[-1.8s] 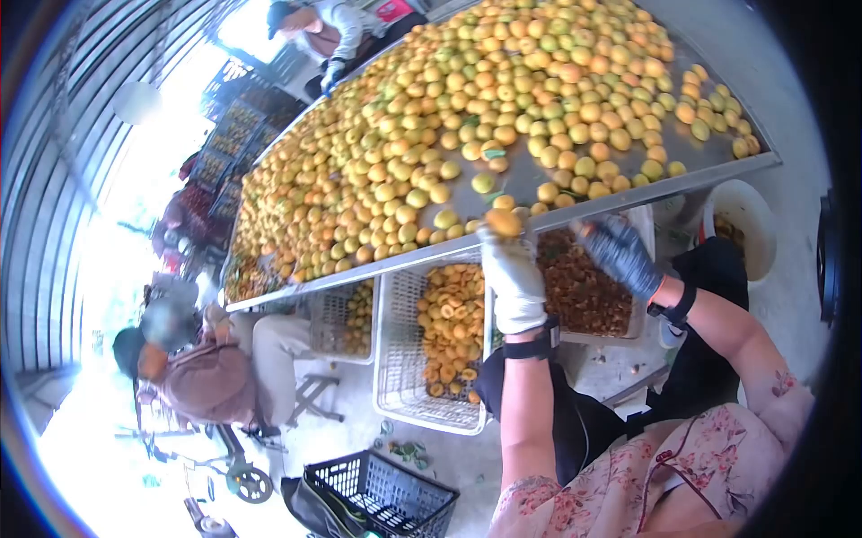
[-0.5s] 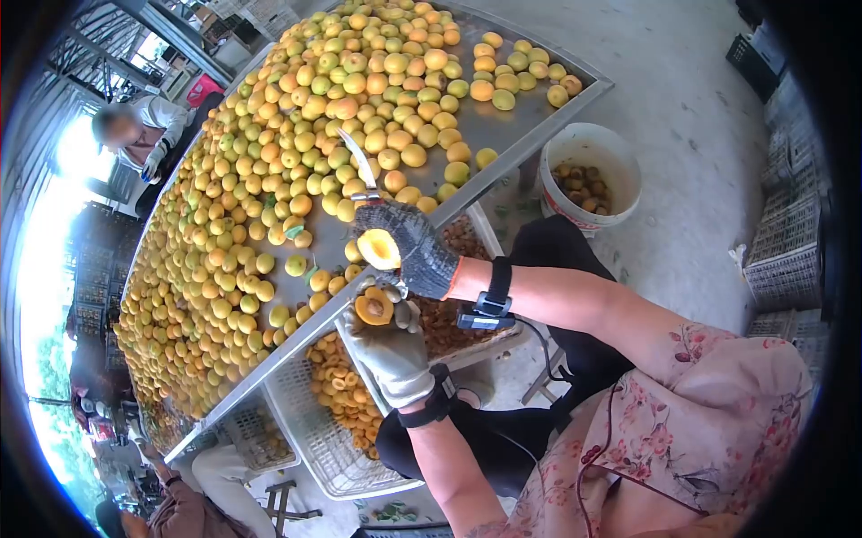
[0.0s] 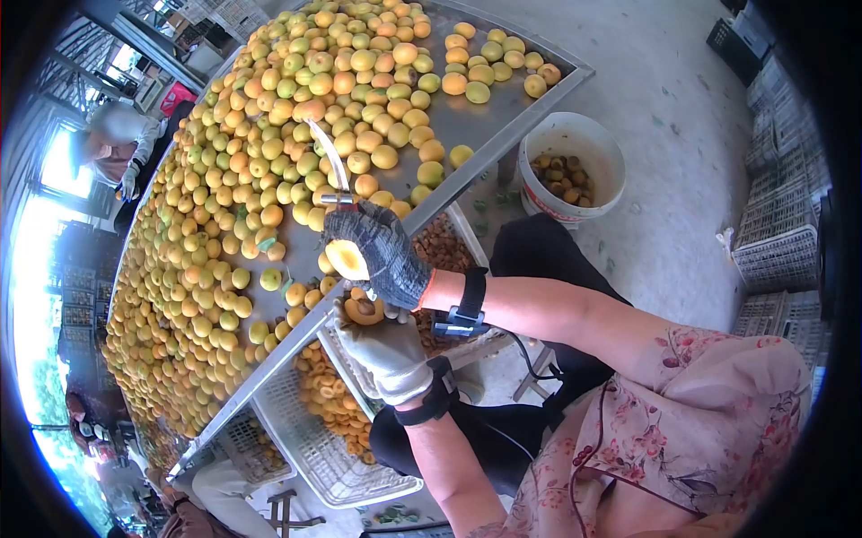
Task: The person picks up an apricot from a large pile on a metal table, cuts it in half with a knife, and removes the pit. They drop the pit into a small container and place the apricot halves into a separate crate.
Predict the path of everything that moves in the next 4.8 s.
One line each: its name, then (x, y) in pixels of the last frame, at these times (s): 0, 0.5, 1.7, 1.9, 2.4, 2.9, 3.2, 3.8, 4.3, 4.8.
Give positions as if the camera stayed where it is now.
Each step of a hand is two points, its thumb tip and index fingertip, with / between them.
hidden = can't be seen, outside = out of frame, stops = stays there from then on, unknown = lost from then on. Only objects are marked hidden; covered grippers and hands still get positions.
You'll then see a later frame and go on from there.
curved knife with red handle: (339, 186) (337, 180) (317, 253) (329, 281) (375, 179) (381, 167) (364, 193) (328, 315) (325, 332) (330, 330)
orange apricot: (364, 309) (359, 298) (341, 297) (354, 331) hidden hidden hidden hidden hidden hidden
yellow-orange apricot: (271, 280) (271, 280) (271, 280) (271, 280) (267, 258) (265, 237) (256, 228) (299, 319) (294, 330) (300, 329)
left hand: (337, 307)/(356, 287) (338, 304)/(336, 277) (348, 305)/(335, 288) (340, 339)/(331, 330) (268, 269)/(246, 257) (270, 237)/(255, 230) (266, 231)/(258, 225) (299, 337)/(282, 314) (296, 348)/(283, 321) (302, 340)/(292, 321)
right hand: (337, 249)/(323, 229) (323, 244)/(322, 219) (318, 270)/(324, 275) (327, 291)/(340, 289) (379, 188)/(376, 200) (386, 176)/(384, 188) (377, 202)/(369, 197) (346, 324)/(336, 313) (349, 344)/(334, 323) (351, 339)/(339, 323)

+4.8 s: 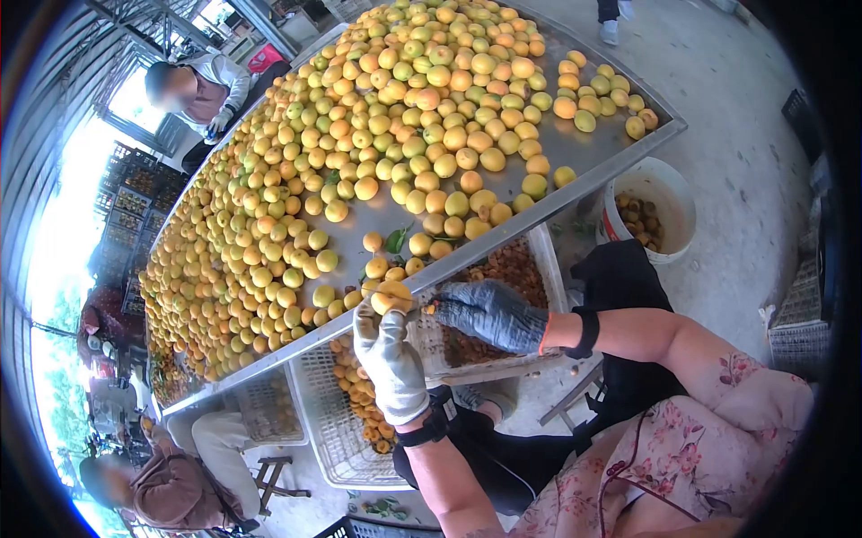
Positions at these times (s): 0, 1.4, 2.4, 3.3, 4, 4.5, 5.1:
curved knife with red handle: (423, 307) (425, 306) (433, 307) (437, 250) (432, 250) (451, 204) (365, 222)
yellow-orange apricot: (391, 299) (396, 297) (366, 290) hidden hidden (428, 309) (404, 345)
left hand: (396, 309)/(386, 289) (373, 305)/(402, 282) (349, 299)/(381, 272) (435, 285)/(454, 279) (433, 282)/(448, 270) (392, 302)/(435, 294) (380, 332)/(410, 329)
right hand: (443, 319)/(434, 302) (437, 316)/(440, 308) (447, 315)/(453, 305) (436, 263)/(449, 253) (428, 271)/(447, 256) (454, 237)/(442, 230) (356, 246)/(366, 274)

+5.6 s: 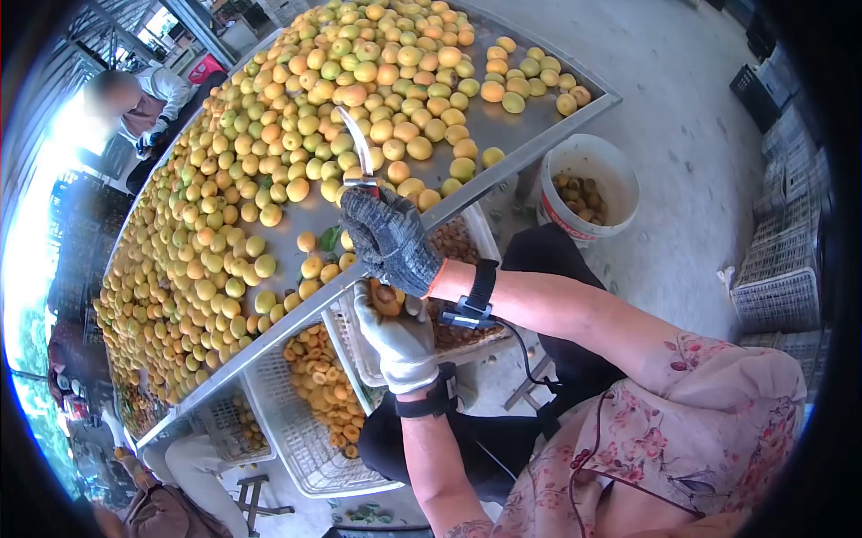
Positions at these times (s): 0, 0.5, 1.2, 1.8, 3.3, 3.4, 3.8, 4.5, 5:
curved knife with red handle: (364, 167) (381, 157) (396, 160) (380, 182) (361, 264) (358, 264) (360, 264) (357, 250) (364, 268)
yellow-orange apricot: (387, 297) (399, 282) (401, 279) hidden hidden hidden hidden hidden hidden
yellow apricot: hidden hidden hidden (281, 306) (326, 258) (328, 256) (328, 256) (308, 269) (300, 285)
left hand: (354, 290)/(375, 279) (370, 261)/(382, 244) (384, 263)/(385, 258) (287, 302)/(268, 300) (318, 269)/(319, 245) (321, 269)/(323, 245) (315, 269)/(332, 243) (320, 281)/(300, 255) (308, 294)/(312, 280)
right hand: (353, 193)/(352, 206) (371, 195)/(368, 205) (379, 182)/(388, 205) (383, 195)/(380, 206) (374, 271)/(367, 266) (375, 274)/(368, 270) (372, 274)/(372, 272) (396, 271)/(373, 260) (388, 292)/(358, 283)

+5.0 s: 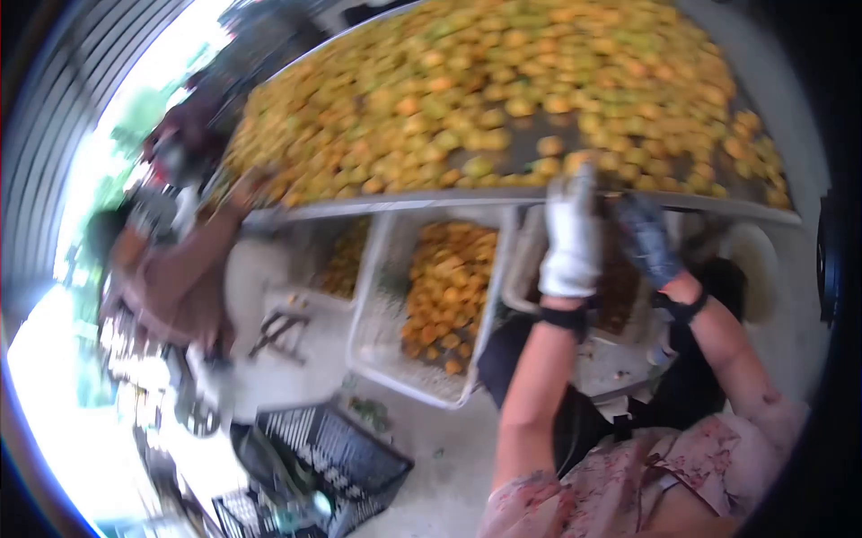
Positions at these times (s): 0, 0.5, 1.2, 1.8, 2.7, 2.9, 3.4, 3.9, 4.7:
curved knife with red handle: (613, 195) (617, 185) (626, 208) (632, 164) (644, 144) (628, 151) (630, 169) (623, 175) (646, 158)
yellow apricot: (579, 165) (607, 156) (558, 161) (593, 174) (637, 195) (618, 201) (613, 186) (612, 181) (605, 188)
left hand: (585, 176)/(588, 169) (604, 167)/(600, 142) (544, 161)/(569, 152) (616, 185)/(618, 184) (481, 206)/(469, 210) (591, 194)/(586, 188) (623, 181)/(617, 173) (603, 171)/(615, 170) (586, 166)/(616, 173)
right hand: (615, 228)/(603, 202) (629, 198)/(619, 198) (634, 219)/(630, 201) (631, 177)/(640, 185) (626, 203)/(627, 168) (616, 195)/(613, 170) (624, 172)/(614, 168) (616, 191)/(624, 175) (640, 167)/(634, 165)

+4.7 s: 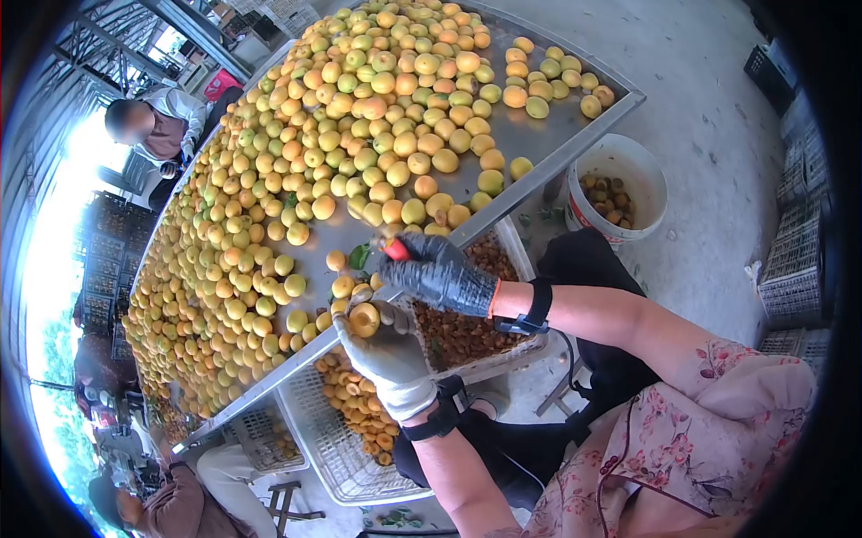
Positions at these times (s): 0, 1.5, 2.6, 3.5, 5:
curved knife with red handle: (389, 247) (499, 132) (389, 306) (393, 292) (414, 237)
yellow-orange apricot: hidden (411, 156) (342, 300) (364, 285) (411, 273)
left hand: (333, 316)/(366, 295) (417, 168)/(403, 145) (325, 324)/(340, 288) (347, 294)/(364, 271) (417, 275)/(412, 262)
right hand: (385, 268)/(383, 265) (516, 149)/(508, 150) (410, 310)/(404, 304) (408, 296)/(416, 295) (412, 251)/(423, 250)

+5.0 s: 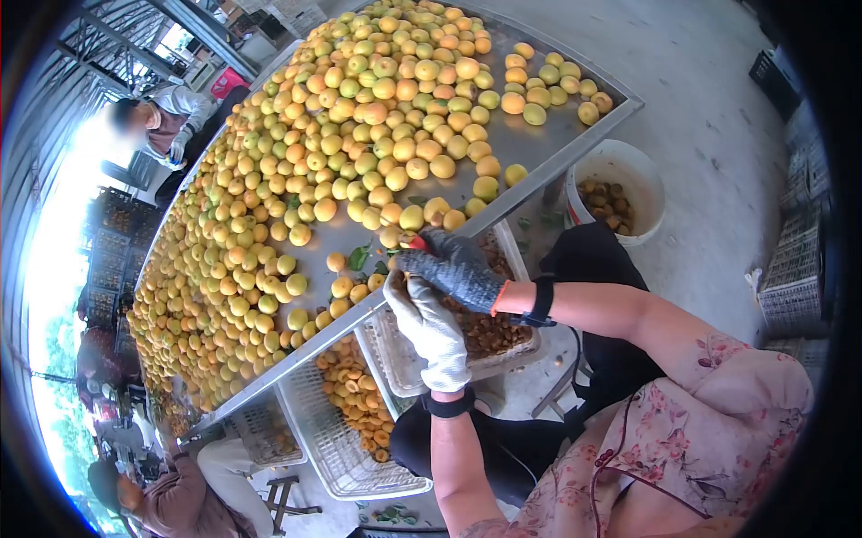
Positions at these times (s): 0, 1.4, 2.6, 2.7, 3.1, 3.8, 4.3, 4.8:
curved knife with red handle: (408, 242) (377, 279) (391, 224) (386, 295) (433, 267) (445, 228) (421, 282) (419, 278)
yellow-orange apricot: (404, 277) (389, 318) hidden hidden hidden hidden hidden hidden
small orange apricot: hidden hidden hidden hidden hidden (384, 235) (383, 275) (390, 274)
left hand: (409, 279)/(405, 266) (387, 324)/(381, 308) (384, 299)/(402, 275) (375, 316)/(389, 292) (320, 352)/(318, 350) (376, 248)/(364, 220) (374, 287)/(370, 265) (381, 281)/(382, 265)
right hand: (405, 256)/(417, 254) (373, 292)/(377, 287) (387, 276)/(393, 263) (382, 313)/(384, 296) (435, 278)/(442, 277) (461, 234)/(450, 237) (438, 291)/(426, 284) (432, 288)/(427, 284)

